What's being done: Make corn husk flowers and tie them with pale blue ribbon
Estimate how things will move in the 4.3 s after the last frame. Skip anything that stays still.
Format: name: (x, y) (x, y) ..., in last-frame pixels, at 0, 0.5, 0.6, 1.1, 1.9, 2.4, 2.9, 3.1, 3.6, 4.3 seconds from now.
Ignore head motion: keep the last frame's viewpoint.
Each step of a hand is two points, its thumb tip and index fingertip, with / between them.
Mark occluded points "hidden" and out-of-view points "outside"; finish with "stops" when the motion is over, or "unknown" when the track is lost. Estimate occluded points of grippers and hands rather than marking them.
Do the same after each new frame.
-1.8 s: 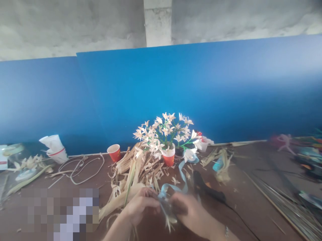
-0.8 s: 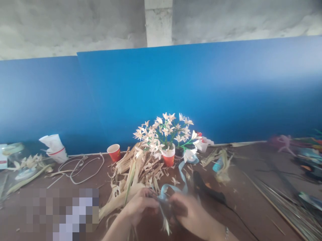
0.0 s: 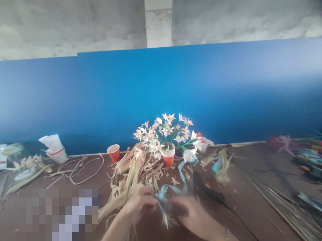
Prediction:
corn husk flower with blue-wrapped stem: (165, 216) (164, 216) (164, 218) (165, 218) (167, 216) (164, 215) (159, 208) (161, 208) (164, 209) (161, 212)
pale blue ribbon: (180, 191) (180, 192) (180, 192) (180, 192) (181, 192) (181, 192) (183, 183) (184, 183) (185, 186) (184, 186)
black-handled scissors: hidden hidden hidden hidden hidden hidden (175, 207) (176, 208) (173, 215) (173, 212)
left hand: (157, 202)/(155, 200) (156, 203)/(155, 197) (156, 204)/(155, 198) (157, 205)/(157, 201) (158, 204)/(158, 198) (156, 202)/(156, 195) (159, 189)/(157, 191) (160, 190)/(158, 191) (159, 191)/(156, 192) (159, 193)/(156, 193)
right hand: (178, 219)/(167, 210) (174, 218)/(165, 209) (173, 218)/(164, 208) (172, 217)/(165, 209) (172, 221)/(163, 210) (170, 218)/(166, 206) (170, 211)/(166, 200) (170, 211)/(165, 197) (165, 218)/(161, 201) (166, 217)/(162, 201)

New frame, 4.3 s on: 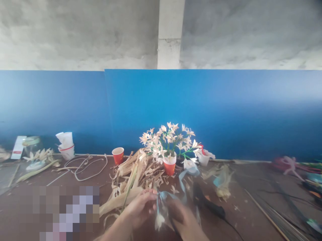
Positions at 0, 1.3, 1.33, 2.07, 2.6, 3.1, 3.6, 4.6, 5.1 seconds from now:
corn husk flower with blue-wrapped stem: (159, 216) (155, 216) (155, 216) (154, 215) (154, 216) (151, 213) (147, 225) (145, 226) (142, 225)
pale blue ribbon: (184, 192) (183, 195) (183, 194) (183, 195) (183, 196) (182, 199) stops
black-handled scissors: (171, 219) (170, 218) (170, 218) (171, 218) (171, 217) (177, 223) (174, 222) stops
left hand: (158, 197)/(156, 198) (157, 198)/(156, 197) (156, 198)/(155, 196) (156, 197)/(153, 196) (156, 198)/(154, 196) (156, 193)/(156, 191) (160, 202)/(159, 205) (158, 202)/(158, 205) (158, 206)/(159, 209)
right hand: (163, 222)/(161, 208) (165, 218)/(162, 208) (164, 219)/(161, 208) (164, 218)/(163, 211) (165, 217)/(163, 210) (166, 219)/(164, 211) (164, 224)/(162, 214) (170, 221)/(166, 224) (168, 225)/(166, 226)

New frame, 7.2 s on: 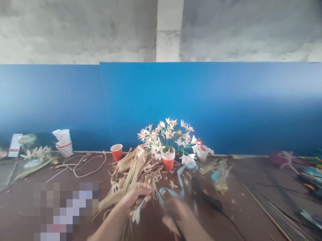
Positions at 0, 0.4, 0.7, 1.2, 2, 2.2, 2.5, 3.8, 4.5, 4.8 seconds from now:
corn husk flower with blue-wrapped stem: (138, 212) (140, 209) (143, 212) (143, 209) (156, 198) (159, 196) (163, 193) stops
black-handled scissors: (173, 219) (170, 218) (165, 225) (164, 231) stops
left hand: (152, 191)/(152, 195) (148, 184)/(148, 189) (153, 188)/(153, 192) (160, 200)/(158, 204) (157, 193)/(160, 197) (156, 196)/(160, 198) (162, 201)/(164, 203) (163, 195)/(162, 201) (164, 197)/(163, 204) (165, 200)/(163, 206)
right hand: (163, 220)/(163, 210) (169, 224)/(168, 220) (168, 238)/(164, 217) (165, 197)/(160, 202) (166, 191)/(163, 193) (167, 192)/(165, 196) (166, 189)/(167, 196) (166, 188)/(166, 195) (166, 189)/(169, 196) (166, 191)/(167, 198)

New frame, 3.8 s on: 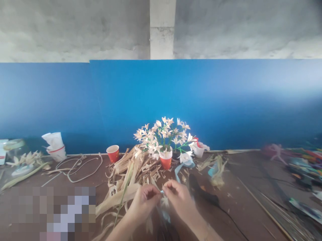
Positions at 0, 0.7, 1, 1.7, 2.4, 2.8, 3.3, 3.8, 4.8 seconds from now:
corn husk flower with blue-wrapped stem: (162, 192) (161, 192) (161, 192) (161, 192) (161, 192) (161, 192) (149, 202) (146, 199) (144, 209)
black-handled scissors: (164, 231) (164, 231) (164, 231) (164, 231) hidden hidden (167, 220) (165, 218) (163, 201)
left hand: (162, 195)/(161, 201) (162, 197)/(162, 204) (163, 200)/(162, 206) (160, 193)/(159, 199) (161, 194)/(159, 198) (164, 195)/(161, 201) (154, 183)/(155, 190) (148, 179)/(151, 180) (153, 184)/(151, 190)
right hand: (165, 187)/(165, 194) (164, 189)/(167, 195) (164, 190)/(166, 197) (165, 190)/(167, 199) (164, 194)/(162, 200) (165, 189)/(167, 195) (164, 222)/(163, 216) (173, 226)/(164, 215) (160, 202)/(158, 198)

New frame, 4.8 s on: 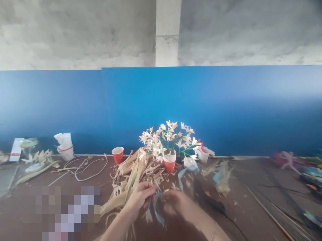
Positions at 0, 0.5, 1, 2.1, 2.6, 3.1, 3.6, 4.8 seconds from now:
corn husk flower with blue-wrapped stem: (148, 212) (145, 214) (143, 215) (153, 210) (166, 195) (162, 182) (157, 180) (158, 178)
black-handled scissors: (167, 204) (165, 204) (163, 204) hidden hidden hidden hidden (164, 230)
left hand: (157, 186)/(155, 192) (159, 190)/(156, 197) (158, 193)/(155, 199) (152, 183)/(152, 184) (159, 188)/(158, 192) (156, 206)/(160, 206) (160, 210)/(164, 214) (153, 190)/(157, 183)
right hand: (164, 205)/(162, 201) (162, 208)/(160, 211) (160, 208)/(160, 212) outside/(158, 217) (169, 194)/(165, 197) (163, 185)/(161, 186) (156, 186)/(156, 188) (157, 181)/(156, 184)

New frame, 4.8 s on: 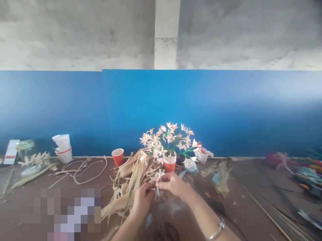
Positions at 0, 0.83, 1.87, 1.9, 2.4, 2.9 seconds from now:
dried corn husk strip: hidden hidden (150, 175) (150, 175) (153, 178) (153, 182)
left hand: (153, 192)/(157, 184) (150, 197)/(159, 192) (150, 180)/(148, 176) (150, 180)/(149, 176) (153, 181)/(151, 177) (156, 186)/(158, 181)
right hand: (158, 183)/(157, 186) (170, 177)/(167, 175) (168, 181)/(166, 177) (165, 184)/(163, 181) (163, 190)/(159, 190) (155, 186)/(154, 185)

